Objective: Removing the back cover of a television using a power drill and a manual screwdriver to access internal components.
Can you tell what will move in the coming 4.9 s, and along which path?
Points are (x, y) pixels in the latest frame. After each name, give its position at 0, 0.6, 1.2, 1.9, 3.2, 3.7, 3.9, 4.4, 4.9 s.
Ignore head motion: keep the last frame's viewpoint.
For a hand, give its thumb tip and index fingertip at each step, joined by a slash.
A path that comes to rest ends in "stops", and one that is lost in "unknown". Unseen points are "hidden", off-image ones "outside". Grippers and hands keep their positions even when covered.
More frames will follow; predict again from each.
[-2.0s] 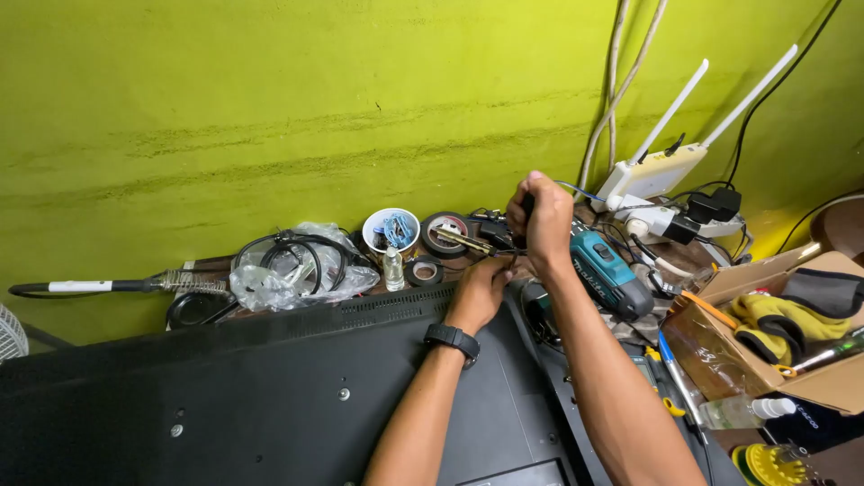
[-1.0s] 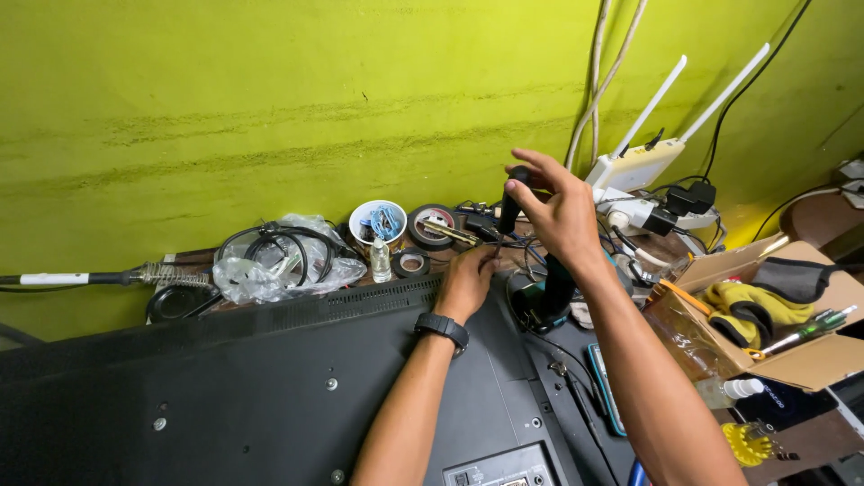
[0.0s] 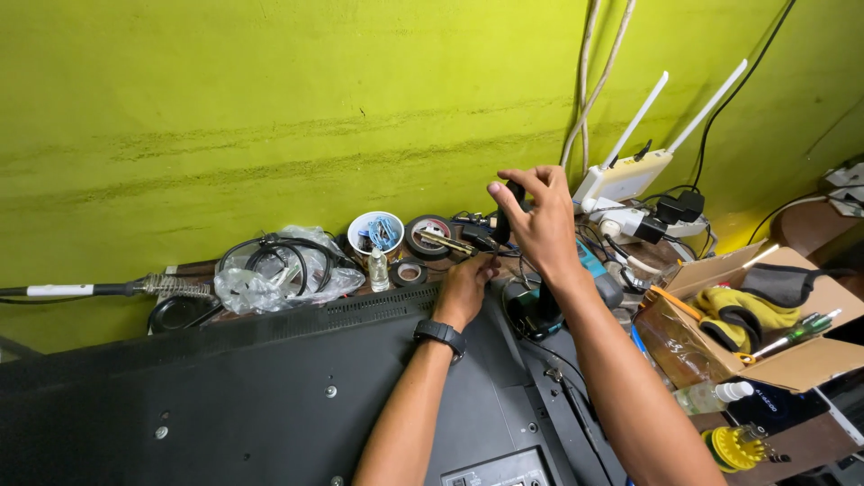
right hand: (496, 187)/(502, 173) (497, 184)/(495, 172) (510, 191)/(500, 174) (496, 187)/(502, 176) (499, 193)/(500, 175) (506, 191)/(507, 178) (510, 190)/(519, 163) (507, 188)/(512, 170) (506, 189)/(507, 175)

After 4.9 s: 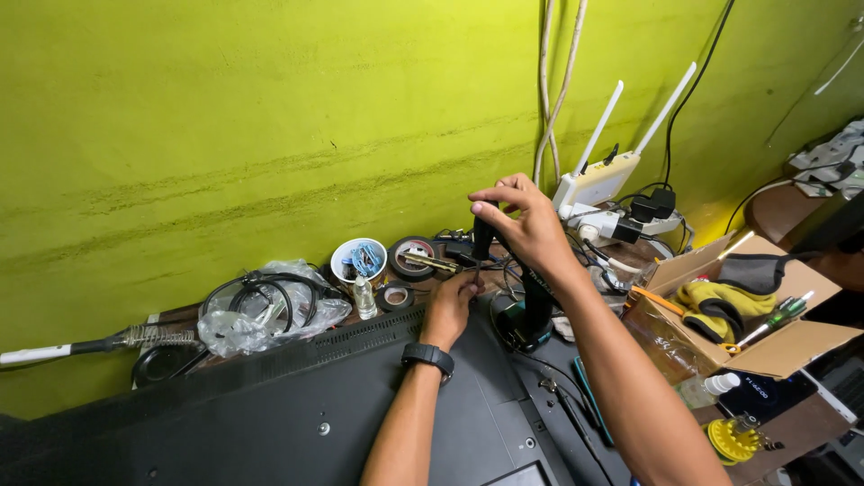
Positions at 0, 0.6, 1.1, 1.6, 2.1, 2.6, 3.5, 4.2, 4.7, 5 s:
left hand: (474, 287)/(483, 280) (476, 295)/(483, 288) (477, 280)/(484, 272) (481, 278)/(486, 275) (484, 279)/(487, 277) (491, 281)/(477, 279) (492, 282)/(479, 275) (488, 284)/(476, 276) stops
right hand: (474, 209)/(474, 196) (495, 221)/(495, 204) (492, 213)/(483, 195) (485, 218)/(490, 196) (503, 219)/(481, 198) (482, 228)/(480, 201) (482, 223)/(482, 186) (481, 226)/(482, 193) (490, 218)/(486, 186) (485, 233)/(488, 202)

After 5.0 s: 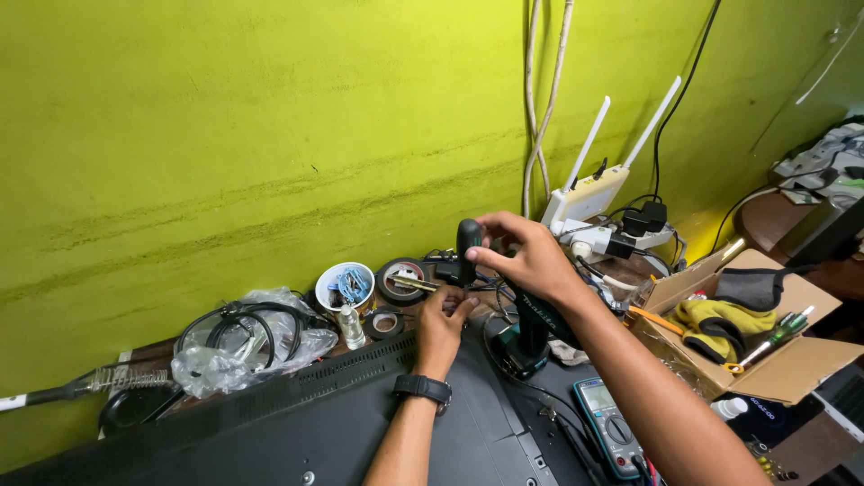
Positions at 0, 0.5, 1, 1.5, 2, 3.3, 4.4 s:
black-handled screwdriver: (466, 271) (472, 265) (492, 252) (487, 253) (489, 255) (623, 427) outside
left hand: (474, 301)/(467, 298) (466, 316)/(471, 301) (461, 324)/(471, 312) (466, 318)/(466, 317) (477, 302)/(476, 295) (504, 405)/(500, 404) (515, 470)/(518, 474)
right hand: (472, 256)/(474, 223) (480, 247)/(478, 212) (499, 225)/(503, 192) (493, 223)/(498, 192) (489, 220)/(500, 190) (631, 377)/(648, 329) (556, 435)/(537, 418)

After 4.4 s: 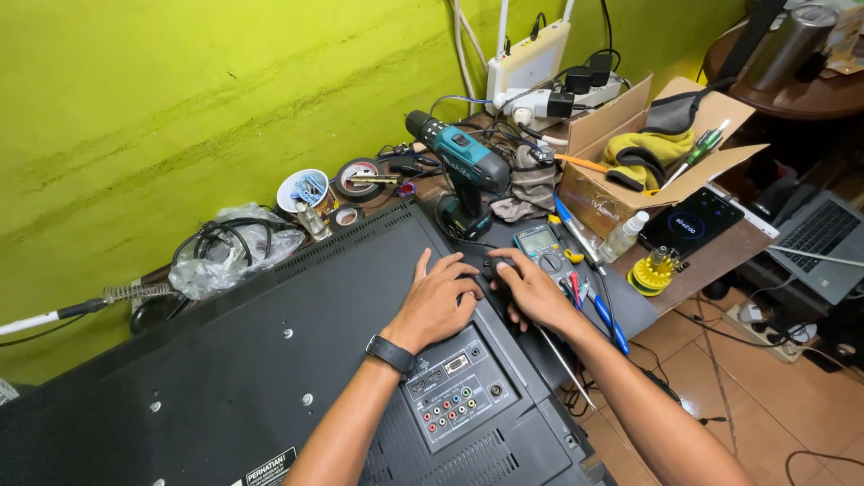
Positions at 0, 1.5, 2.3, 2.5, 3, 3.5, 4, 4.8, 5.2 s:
black-handled screwdriver: (529, 316) (492, 231) (487, 232) (507, 233) (413, 243) (365, 256) (351, 266) (357, 262) (359, 276)
left hand: (468, 297)/(475, 303) (441, 286)/(458, 275) (440, 285)/(457, 274) (440, 285)/(455, 274) (398, 283)/(406, 281) (275, 320)/(282, 311) (285, 328)/(276, 333) (291, 322)/(290, 321) (299, 327)/(300, 326)
right hand: (504, 267)/(492, 260) (512, 198)/(501, 186) (477, 204)/(486, 185) (520, 202)/(514, 180) (399, 212)/(412, 186) (358, 237)/(358, 233) (329, 237)/(336, 254) (335, 235)/(341, 251) (337, 241)/(363, 227)

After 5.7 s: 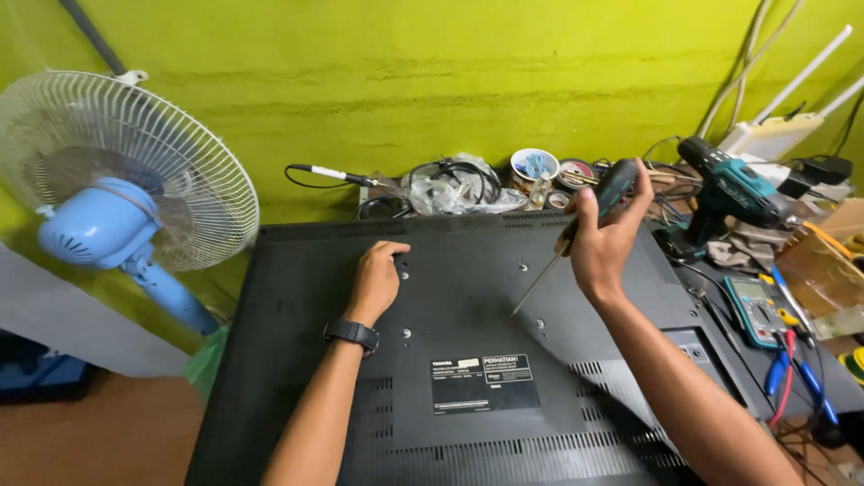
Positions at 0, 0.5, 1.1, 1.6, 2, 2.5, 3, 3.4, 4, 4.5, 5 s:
black-handled screwdriver: (570, 235) (402, 208) (402, 208) (397, 217) (388, 214) (391, 212) (387, 215) (389, 216) (382, 213) (387, 213) (390, 213)
left hand: (388, 260)/(410, 250) (399, 254)/(404, 245) (399, 251)/(406, 247) (399, 250)/(405, 247) (400, 252)/(405, 248) (407, 252)/(396, 251) (405, 248)/(397, 248) (395, 255)/(407, 248) (399, 254)/(404, 243) (407, 258)/(391, 259) (403, 261)/(405, 259)
right hand: (592, 189)/(638, 160) (380, 193)/(419, 146) (378, 189)/(419, 147) (391, 157)/(377, 166) (376, 134)/(370, 166) (360, 168)/(365, 151) (350, 177)/(348, 160) (354, 176)/(354, 159) (348, 181)/(349, 153) (351, 177)/(351, 163) (367, 169)/(359, 155)

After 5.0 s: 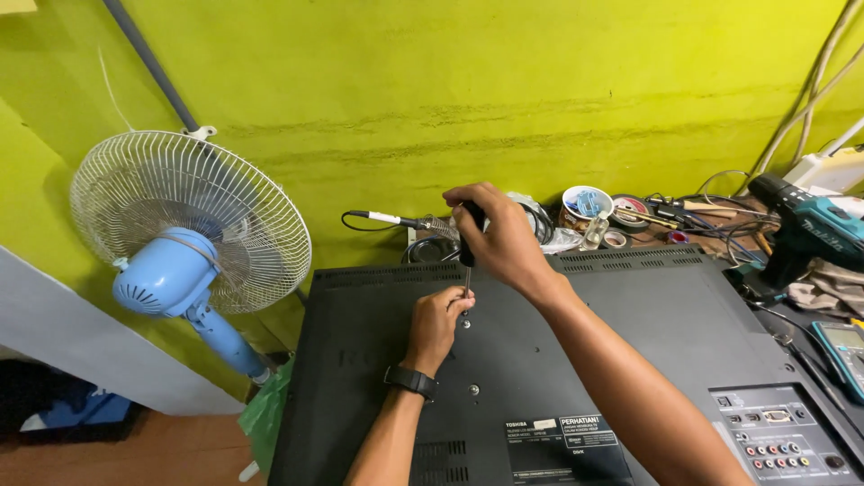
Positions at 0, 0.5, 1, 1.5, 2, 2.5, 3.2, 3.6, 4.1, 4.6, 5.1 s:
black-handled screwdriver: (467, 254) (464, 255) (469, 250) (471, 250) (462, 254) (466, 253) (463, 257) (459, 264) (464, 257) (471, 244) (477, 236)
left hand: (474, 301)/(475, 299) (486, 295)/(465, 305) (463, 293)/(469, 288) (462, 291)/(474, 282) (469, 278)/(471, 277) (467, 283)/(479, 272) (473, 290)/(477, 279) (485, 286)/(460, 284) (482, 295)/(459, 295) (460, 309)/(463, 303) (468, 300)/(467, 298)
right hand: (455, 213)/(446, 199) (439, 212)/(438, 202) (450, 228)/(455, 189) (453, 223)/(461, 185) (453, 224)/(445, 191) (459, 213)/(448, 181) (449, 226)/(456, 169) (439, 232)/(434, 208) (443, 243)/(446, 207) (459, 254)/(455, 238) (491, 237)/(476, 219)

